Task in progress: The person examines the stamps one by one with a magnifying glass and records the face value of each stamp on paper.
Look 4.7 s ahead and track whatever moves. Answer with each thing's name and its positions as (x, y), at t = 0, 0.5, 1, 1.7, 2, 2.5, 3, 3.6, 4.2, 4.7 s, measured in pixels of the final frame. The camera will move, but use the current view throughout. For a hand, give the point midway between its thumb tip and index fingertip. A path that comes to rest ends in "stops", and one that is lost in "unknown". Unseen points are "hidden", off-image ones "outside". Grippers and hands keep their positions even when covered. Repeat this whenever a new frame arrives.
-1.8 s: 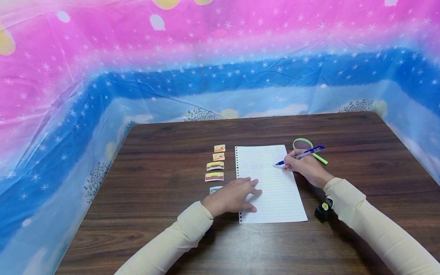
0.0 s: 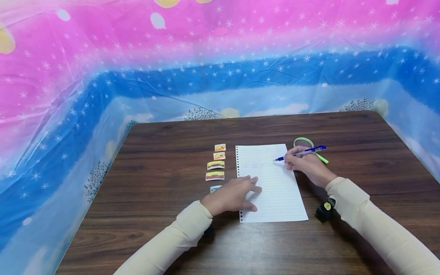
blue ballpoint pen: (300, 154) (302, 152) (308, 153) (315, 156) (316, 157) (317, 160) (316, 165) (310, 176) (306, 177) (305, 178)
left hand: (253, 196) (244, 172) (229, 153) (219, 144) (216, 143) (214, 145) (214, 145) stops
right hand: (278, 155) (281, 153) (290, 154) (301, 154) (305, 155) (308, 159) (310, 165) (303, 177) (299, 178) (309, 162)

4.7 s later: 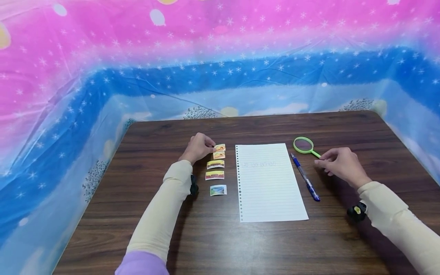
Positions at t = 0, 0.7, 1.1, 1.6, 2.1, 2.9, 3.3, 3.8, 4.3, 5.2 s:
green magnifying glass: (308, 149) (308, 148) (305, 147) (284, 144) (252, 146) (231, 145) (229, 146) (228, 145) (229, 146) (233, 143)
right hand: (309, 161) (313, 160) (311, 157) (291, 153) (262, 152) (240, 152) (238, 151) (237, 152) (237, 152) (242, 150)

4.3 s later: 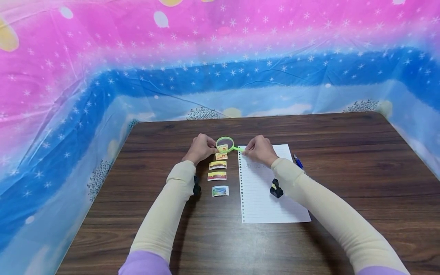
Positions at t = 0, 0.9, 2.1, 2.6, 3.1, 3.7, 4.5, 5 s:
green magnifying glass: (231, 147) (236, 144) (296, 145) (311, 154) stops
left hand: (214, 148) (214, 148) (214, 148) (214, 148) (214, 148) (215, 145) (242, 168) (256, 186)
right hand: (240, 153) (245, 151) (303, 155) (317, 163) (320, 168) (320, 167) (309, 165) (297, 172)

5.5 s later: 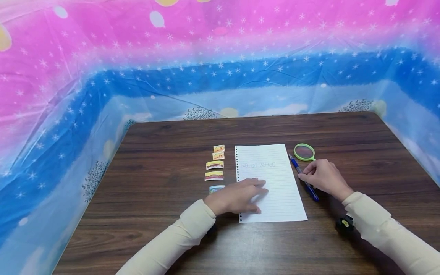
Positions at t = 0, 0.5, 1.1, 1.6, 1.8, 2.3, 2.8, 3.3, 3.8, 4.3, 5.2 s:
blue ballpoint pen: (304, 176) (307, 172) (310, 162) (312, 159) (313, 156) (314, 150) (318, 146) (314, 148) (310, 150) (305, 152) (307, 154)
right hand: (293, 174) (298, 170) (299, 162) (302, 158) (304, 155) (305, 150) (306, 145) (296, 148) (287, 152) (283, 155) (284, 157)

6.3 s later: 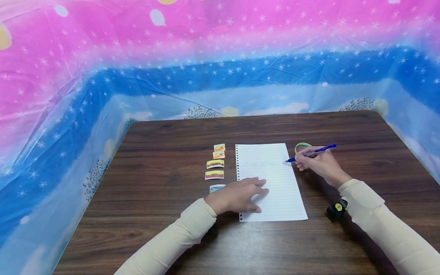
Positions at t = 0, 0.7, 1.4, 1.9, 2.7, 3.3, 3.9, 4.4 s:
blue ballpoint pen: (311, 154) (312, 153) (312, 152) (313, 153) (313, 151) (312, 151) (316, 148) (321, 151)
right hand: (287, 155) (289, 156) (289, 155) (289, 156) (291, 153) (289, 154) (292, 150) (301, 151)

